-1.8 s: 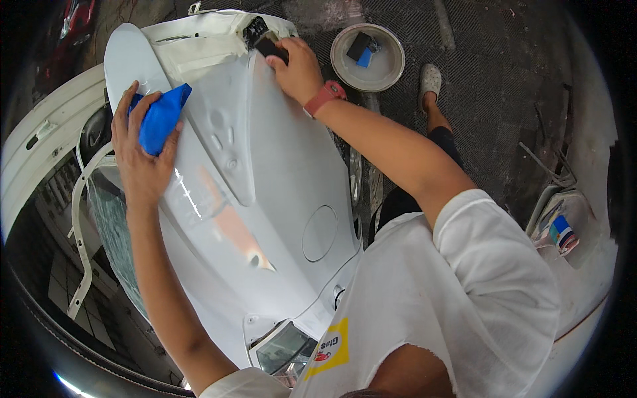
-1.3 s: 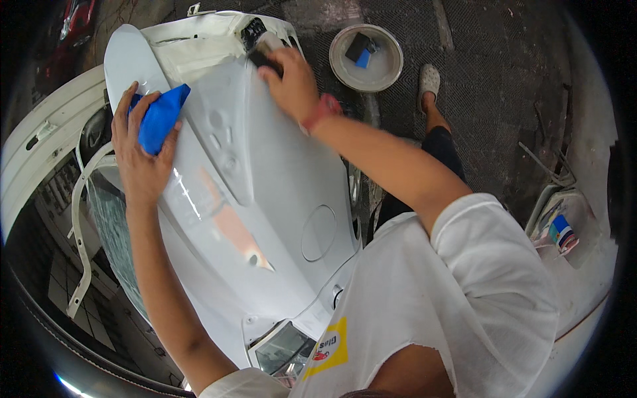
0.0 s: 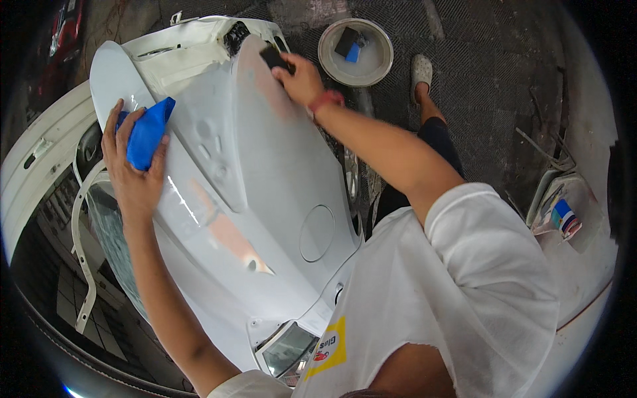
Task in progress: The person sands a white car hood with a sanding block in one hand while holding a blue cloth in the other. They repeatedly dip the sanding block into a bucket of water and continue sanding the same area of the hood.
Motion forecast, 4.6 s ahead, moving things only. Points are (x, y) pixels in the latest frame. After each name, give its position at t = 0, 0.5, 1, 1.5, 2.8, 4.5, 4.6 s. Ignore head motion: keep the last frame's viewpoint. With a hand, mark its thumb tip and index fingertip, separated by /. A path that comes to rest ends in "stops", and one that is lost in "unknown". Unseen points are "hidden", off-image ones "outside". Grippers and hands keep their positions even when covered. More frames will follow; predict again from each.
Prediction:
black sanding block: (276, 59) (286, 68) (276, 75) (256, 67) (285, 112) (340, 2) outside
blue cloth: (147, 132) (147, 130) (147, 134) (148, 137) (148, 134) (208, 116) (277, 119)
left hand: (161, 135)/(141, 109) (162, 134)/(141, 107) (161, 134)/(140, 108) (160, 137)/(140, 110) (161, 134)/(139, 107) (204, 126)/(176, 121) (276, 95)/(273, 110)
right hand: (275, 69)/(279, 54) (284, 82)/(291, 68) (274, 86)/(280, 71) (255, 74)/(260, 56) (281, 122)/(286, 101) (323, 3)/(325, 10) outside

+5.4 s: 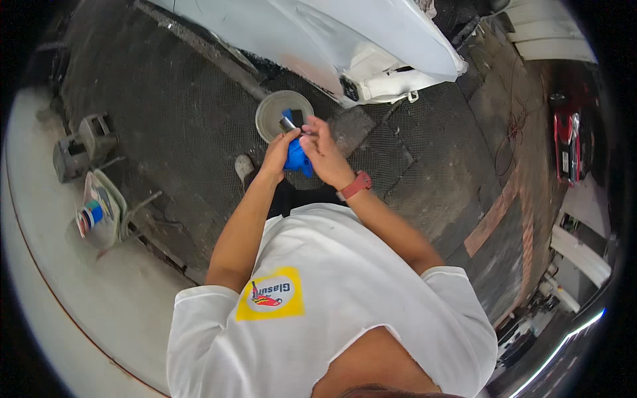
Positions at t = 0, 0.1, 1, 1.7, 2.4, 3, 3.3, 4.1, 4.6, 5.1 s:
black sanding block: (290, 124) (296, 128) (302, 89) (340, 74) (292, 57) (323, 74) (315, 74) (291, 62) (304, 55) (310, 61)
blue cloth: (298, 156) (308, 158) (348, 78) outside outside stops
left hand: (289, 124)/(297, 131) (303, 127)/(308, 137) (304, 82)/(302, 90) (349, 76)/(327, 67) (299, 55)/(283, 55) (328, 74)/(309, 69) (319, 73)/(301, 70) (299, 63)/(280, 58) (315, 62)/(294, 53) (317, 65)/(297, 56)
right hand: (297, 138)/(303, 118) (314, 140)/(318, 122) (338, 78)/(329, 63) outside outside outside outside outside stops

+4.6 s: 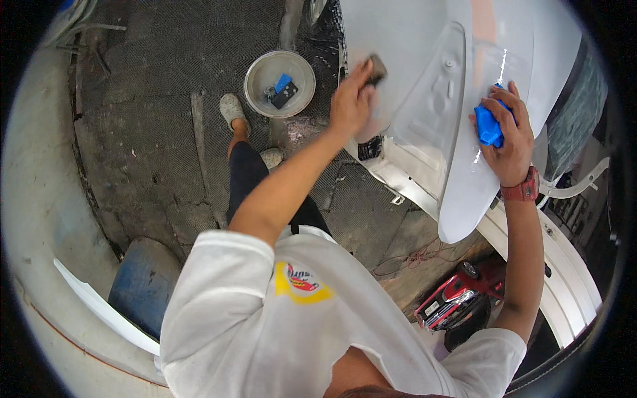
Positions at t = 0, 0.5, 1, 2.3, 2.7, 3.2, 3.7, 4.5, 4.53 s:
black sanding block: (371, 76) (369, 85) (353, 78) (347, 133) (364, 118) (375, 110) (370, 114) (355, 146) (355, 150)
left hand: (369, 90)/(367, 64) (368, 95)/(366, 68) (356, 83)/(349, 61) (356, 137)/(343, 117) (370, 130)/(362, 105) (378, 129)/(377, 103) (376, 130)/(372, 104) (361, 153)/(352, 135) (360, 151)/(351, 133)
right hand: (484, 121)/(485, 97) (484, 120)/(485, 95) (482, 114)/(485, 94) (482, 106)/(488, 87) stops

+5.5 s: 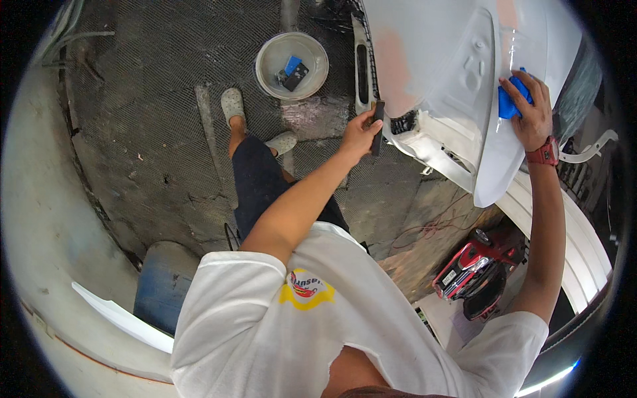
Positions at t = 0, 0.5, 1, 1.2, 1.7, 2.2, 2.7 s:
black sanding block: (377, 127) (262, 115) (276, 84) (281, 75) (272, 81) (275, 74) (266, 89)
blue cloth: (513, 97) (332, 65) (296, 71) (288, 59) (289, 60) (295, 62) (298, 64)
left hand: (380, 121)/(374, 110) (253, 101)/(265, 106) (271, 75)/(275, 80) (277, 65)/(280, 67) (266, 67)/(271, 71) (268, 65)/(279, 68) (259, 80)/(270, 84)
right hand: (512, 98)/(505, 78) (317, 73)/(332, 56) (289, 66)/(305, 63) (281, 63)/(293, 48) (291, 53)/(291, 57) (295, 52)/(301, 58) (305, 53)/(301, 54)

